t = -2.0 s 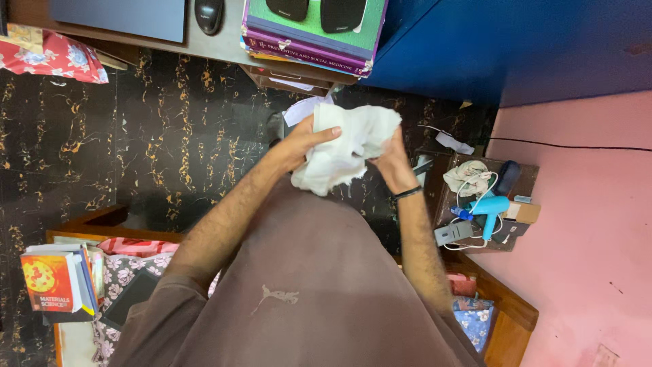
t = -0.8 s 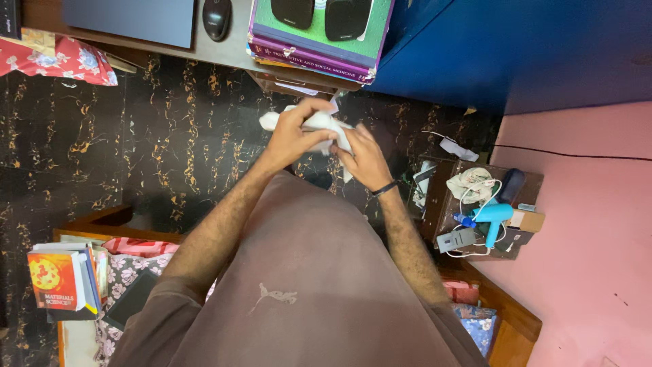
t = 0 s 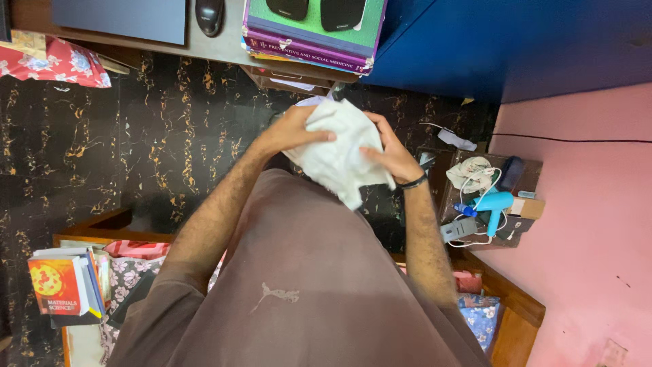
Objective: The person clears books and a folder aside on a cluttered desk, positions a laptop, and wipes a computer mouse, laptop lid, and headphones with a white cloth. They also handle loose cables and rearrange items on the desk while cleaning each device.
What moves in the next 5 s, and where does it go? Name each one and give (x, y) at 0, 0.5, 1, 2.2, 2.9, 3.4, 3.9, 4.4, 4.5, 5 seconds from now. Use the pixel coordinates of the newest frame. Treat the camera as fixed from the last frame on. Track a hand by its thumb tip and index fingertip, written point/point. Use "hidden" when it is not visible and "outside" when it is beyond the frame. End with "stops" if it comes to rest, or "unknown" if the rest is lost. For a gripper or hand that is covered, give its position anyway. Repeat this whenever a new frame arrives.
white cloth: (341, 151) (350, 125) (363, 141) (293, 61) outside (349, 2) (332, 33) (308, 3) outside outside
small black speaker: (287, 7) (287, 7) (287, 7) (287, 7) (287, 7) (287, 7) outside (300, 15) stops
small black speaker: (341, 13) (341, 13) (341, 13) (341, 13) outside outside stops
left hand: (332, 140)/(334, 116) (327, 125)/(317, 110) (352, 164)/(354, 135) (291, 47)/(290, 43) outside outside (291, 4)/outside outside outside/(291, 0) outside
right hand: (361, 147)/(360, 120) (372, 137)/(375, 128) (365, 143)/(370, 125) (333, 50)/(381, 20) outside (359, 10)/outside (344, 28)/(354, 4) outside outside outside

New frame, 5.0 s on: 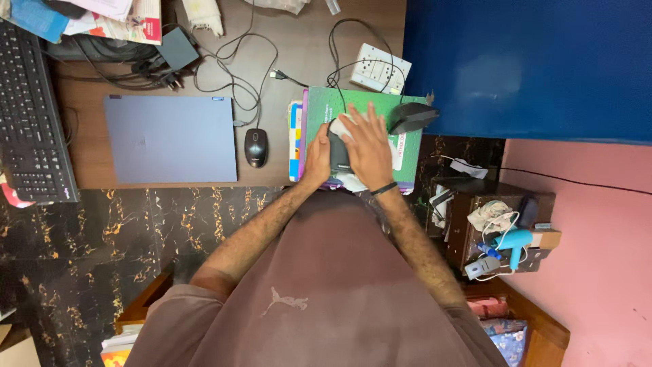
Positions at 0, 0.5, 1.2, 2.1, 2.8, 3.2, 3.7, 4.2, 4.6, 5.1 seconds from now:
white cloth: (348, 151) (358, 135) (360, 152) (368, 134) (363, 155) (369, 136) (369, 134) (370, 139) (381, 145) (378, 144)
right hand: (342, 143)/(337, 122) (346, 148)/(338, 129) (341, 172)/(331, 154) (343, 150)/(335, 133) (344, 175)/(333, 160) (339, 154)/(330, 134) (340, 151)/(332, 132) (348, 155)/(340, 139) (358, 138)/(349, 123) (357, 141)/(350, 125)

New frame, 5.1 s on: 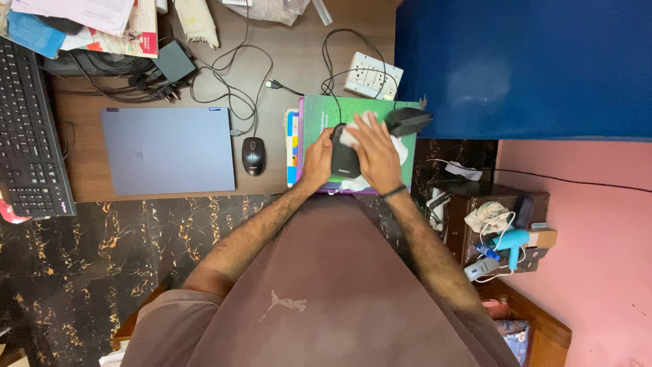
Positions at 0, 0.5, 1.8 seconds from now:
right hand: (352, 146)/(345, 131) (342, 132)/(337, 119) (343, 174)/(335, 162)

